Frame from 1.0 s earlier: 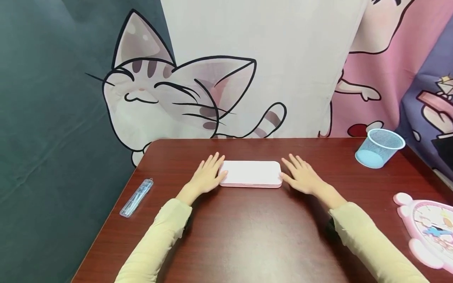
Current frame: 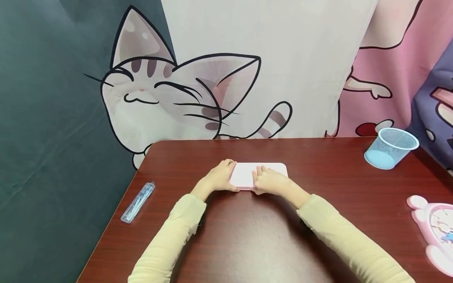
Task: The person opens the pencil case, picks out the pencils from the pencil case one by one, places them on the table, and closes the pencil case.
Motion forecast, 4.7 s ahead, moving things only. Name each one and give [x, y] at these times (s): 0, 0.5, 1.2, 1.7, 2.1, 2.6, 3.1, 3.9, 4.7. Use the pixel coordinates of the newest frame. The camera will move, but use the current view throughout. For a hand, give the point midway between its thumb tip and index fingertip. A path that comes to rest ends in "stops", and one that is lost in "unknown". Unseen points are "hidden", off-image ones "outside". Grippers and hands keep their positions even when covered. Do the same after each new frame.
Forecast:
dark blue pencil: hidden hidden hidden hidden hidden hidden [259, 172] [288, 165] [317, 165]
left hand: [238, 177] [237, 176] [226, 171] [226, 165] [227, 165] [229, 169] stops
right hand: [254, 179] [255, 181] [277, 170] [285, 148] [285, 150] [275, 178] [274, 176] [303, 164] [335, 168]

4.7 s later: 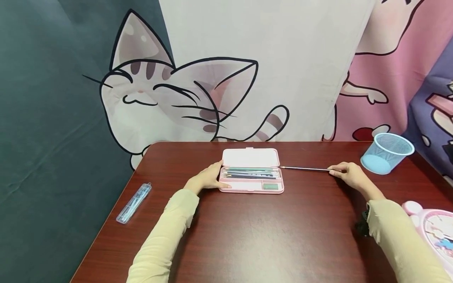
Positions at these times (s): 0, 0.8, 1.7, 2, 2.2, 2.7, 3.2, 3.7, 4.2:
dark blue pencil: hidden hidden hidden hidden hidden [252, 175] [286, 168] [309, 171] [310, 171]
right hand: [331, 171] [329, 168] [267, 178] [266, 180] [266, 180] [273, 174] [296, 171] [323, 174] [326, 174]

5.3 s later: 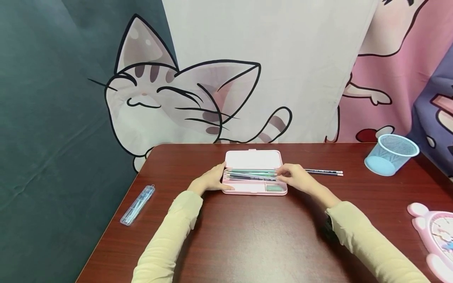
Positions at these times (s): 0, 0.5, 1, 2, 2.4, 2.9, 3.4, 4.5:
dark blue pencil: [255, 178] [253, 179] [255, 177] [303, 170] [316, 173] stops
right hand: [277, 177] [270, 182] [274, 178] [318, 173] [332, 176] [336, 179] [319, 175] [270, 181]

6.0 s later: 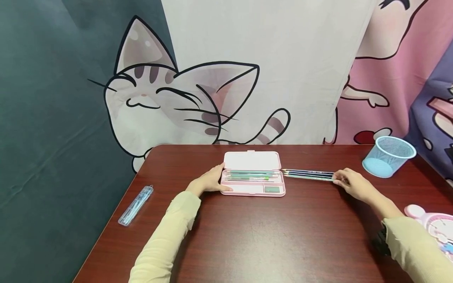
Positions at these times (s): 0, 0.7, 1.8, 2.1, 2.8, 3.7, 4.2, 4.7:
mint green pencil: hidden hidden [248, 173] [249, 172] [300, 173] [313, 182] stops
right hand: [335, 182] [321, 179] [269, 177] [274, 173] [323, 178] [321, 179] [276, 173] [270, 174]

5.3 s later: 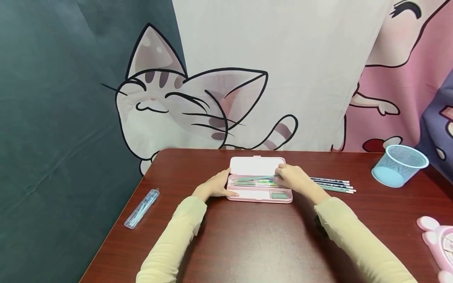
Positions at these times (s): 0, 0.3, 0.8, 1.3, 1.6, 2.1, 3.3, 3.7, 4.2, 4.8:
mint green pencil: [259, 178] [271, 175] [314, 183] [325, 191] [324, 191] [342, 199] stops
dark gray pencil: hidden hidden hidden hidden hidden hidden [289, 184] [318, 193] [326, 195] [329, 197]
right hand: [278, 180] [292, 178] [327, 186] [348, 195] [347, 195] [307, 186] [306, 187] [334, 196] [344, 199] [342, 197]

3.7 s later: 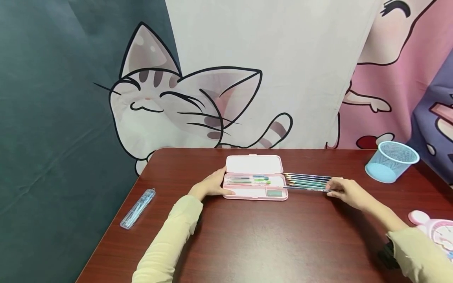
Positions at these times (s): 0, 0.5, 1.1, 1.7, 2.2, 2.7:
dark gray pencil: [310, 189] [318, 190] [321, 192] stops
right hand: [328, 193] [337, 195] [336, 193] [286, 172] [284, 164] [285, 165]

